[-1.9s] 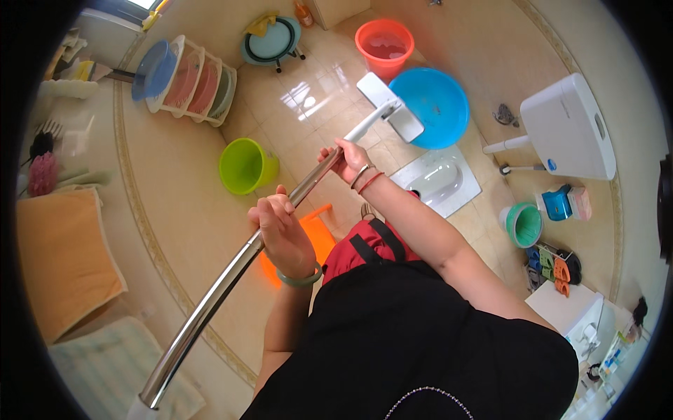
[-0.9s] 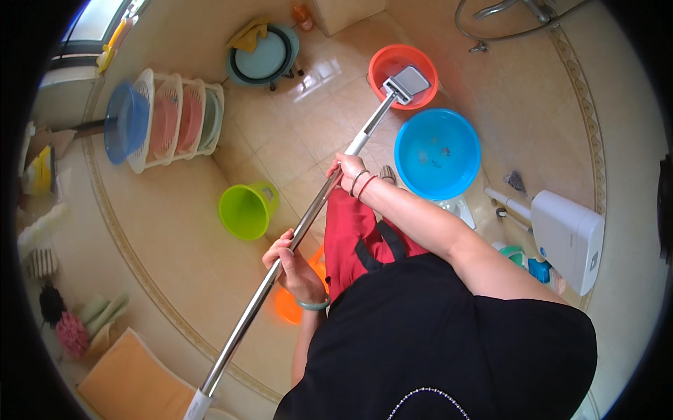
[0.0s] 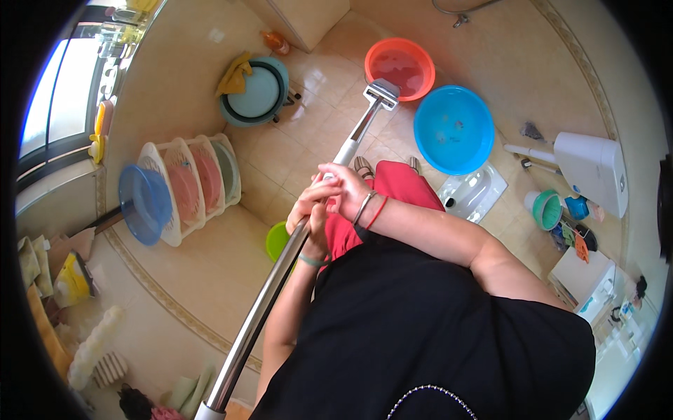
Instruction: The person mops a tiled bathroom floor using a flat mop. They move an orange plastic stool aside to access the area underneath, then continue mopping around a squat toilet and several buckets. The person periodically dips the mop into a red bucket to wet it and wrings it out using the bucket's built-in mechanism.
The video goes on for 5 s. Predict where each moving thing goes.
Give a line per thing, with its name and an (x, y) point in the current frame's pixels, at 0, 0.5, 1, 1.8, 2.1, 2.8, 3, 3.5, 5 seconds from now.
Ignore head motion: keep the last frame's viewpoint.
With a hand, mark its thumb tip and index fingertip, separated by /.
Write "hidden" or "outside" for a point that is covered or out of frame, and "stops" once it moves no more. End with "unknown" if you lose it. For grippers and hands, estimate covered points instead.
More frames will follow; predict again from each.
flat mop with metal handle: (328, 181) (342, 157) (363, 117) (375, 76) (380, 64) (372, 72) (374, 80) (375, 61) (368, 66)
left hand: (317, 208)/(322, 210) (346, 153)/(346, 148) (385, 99)/(375, 112) (395, 49)/(393, 64) (417, 44)/(400, 45) (396, 40)/(383, 43) (407, 40)/(391, 44) (398, 31)/(382, 39) (392, 23)/(377, 37)
right hand: (320, 165)/(318, 175) (336, 136)/(333, 144) (374, 87)/(370, 95) (377, 72)/(376, 76) (381, 65)/(380, 69) (379, 70)/(379, 72) (384, 72)/(384, 74) (380, 63)/(382, 65) (379, 68)/(381, 70)

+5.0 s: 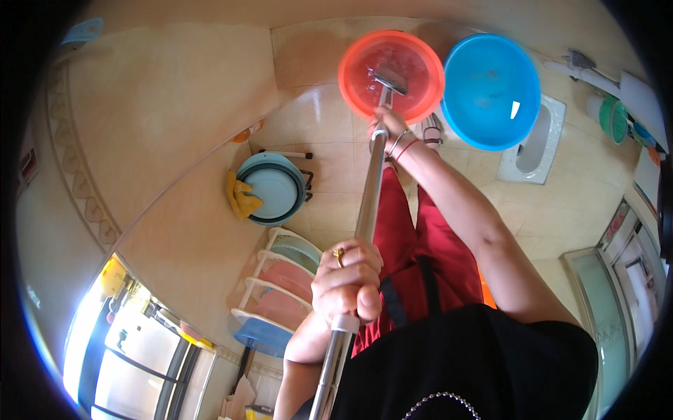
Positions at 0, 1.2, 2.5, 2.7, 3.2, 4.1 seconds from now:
flat mop with metal handle: (370, 194) (361, 204) (356, 216) (356, 217) (368, 197) (372, 208)
left hand: (371, 286)/(364, 291) (357, 254)/(351, 276) (350, 252)/(349, 272) (350, 255)/(350, 274) (368, 255)/(360, 278) (382, 266)/(366, 280)
right hand: (374, 107)/(378, 108) (365, 131)/(363, 137) (354, 164)/(352, 176) (353, 162)/(354, 175) (373, 119)/(372, 121) (373, 137)/(373, 145)

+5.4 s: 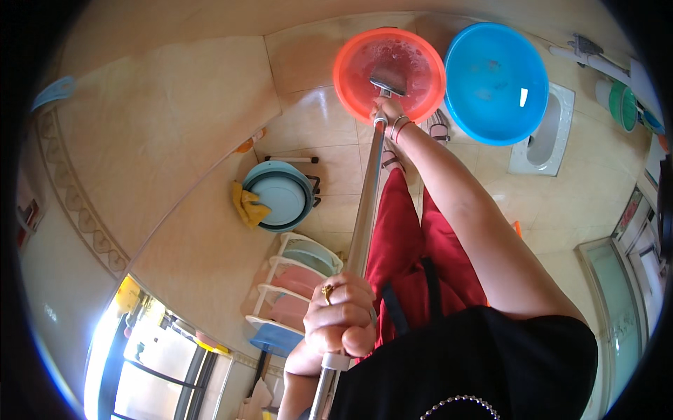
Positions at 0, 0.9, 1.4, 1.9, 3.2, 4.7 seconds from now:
flat mop with metal handle: (367, 205) (343, 245) (350, 216) (364, 200) (314, 329) (312, 388)
left hand: (354, 322)/(353, 328) (336, 298)/(338, 305) (336, 294)/(336, 307) (360, 324)/(355, 327) outside unknown
right hand: (372, 96)/(373, 97) (340, 185)/(341, 198) (355, 131)/(354, 137) (369, 94)/(371, 96) (311, 210)/(311, 216) (335, 172)/(335, 180)

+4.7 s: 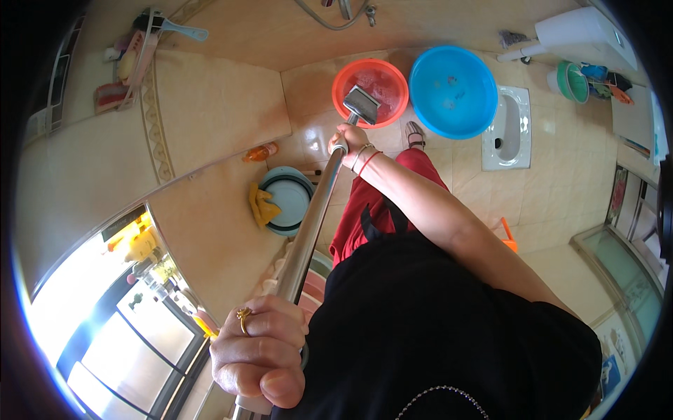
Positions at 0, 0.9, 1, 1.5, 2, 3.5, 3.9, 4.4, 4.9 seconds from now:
flat mop with metal handle: (314, 215) (302, 230) (306, 228) (297, 227) (291, 231) (272, 229) (225, 243) (205, 186) (223, 134)
left hand: (261, 374)/(299, 371) (253, 388)/(258, 375) (256, 373)/(260, 364) (243, 367)/(253, 360) (230, 347)/(247, 352) (227, 330)/(235, 337) outside/(201, 390) (153, 216)/(172, 228) (192, 130)/(191, 146)
right hand: (337, 124)/(337, 129) (334, 131)/(336, 133) (340, 126)/(342, 129) (333, 131)/(333, 135) (331, 135)/(333, 140) (330, 136)/(331, 142) (294, 135)/(293, 142) (271, 128)/(267, 137) (287, 117)/(282, 121)

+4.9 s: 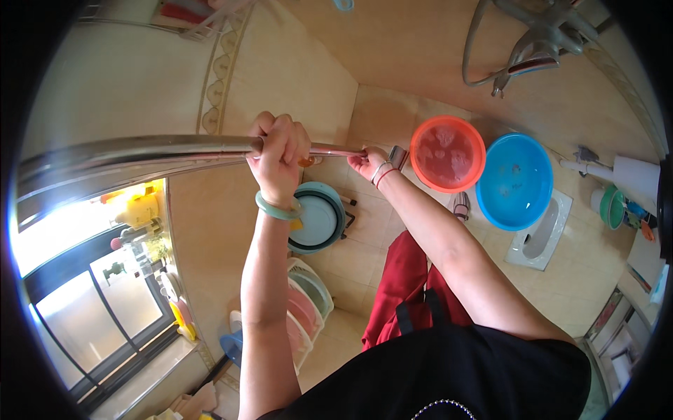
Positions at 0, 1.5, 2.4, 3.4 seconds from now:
flat mop with metal handle: (318, 149) (313, 108) (343, 117) (343, 117)
left hand: (283, 126)/(272, 147) (275, 81)/(279, 81) (395, 169)/(420, 158) (612, 324)/(615, 327)
right hand: (364, 144)/(356, 145) (358, 130)/(350, 129) (486, 177)/(466, 156) (593, 359)/(605, 343)

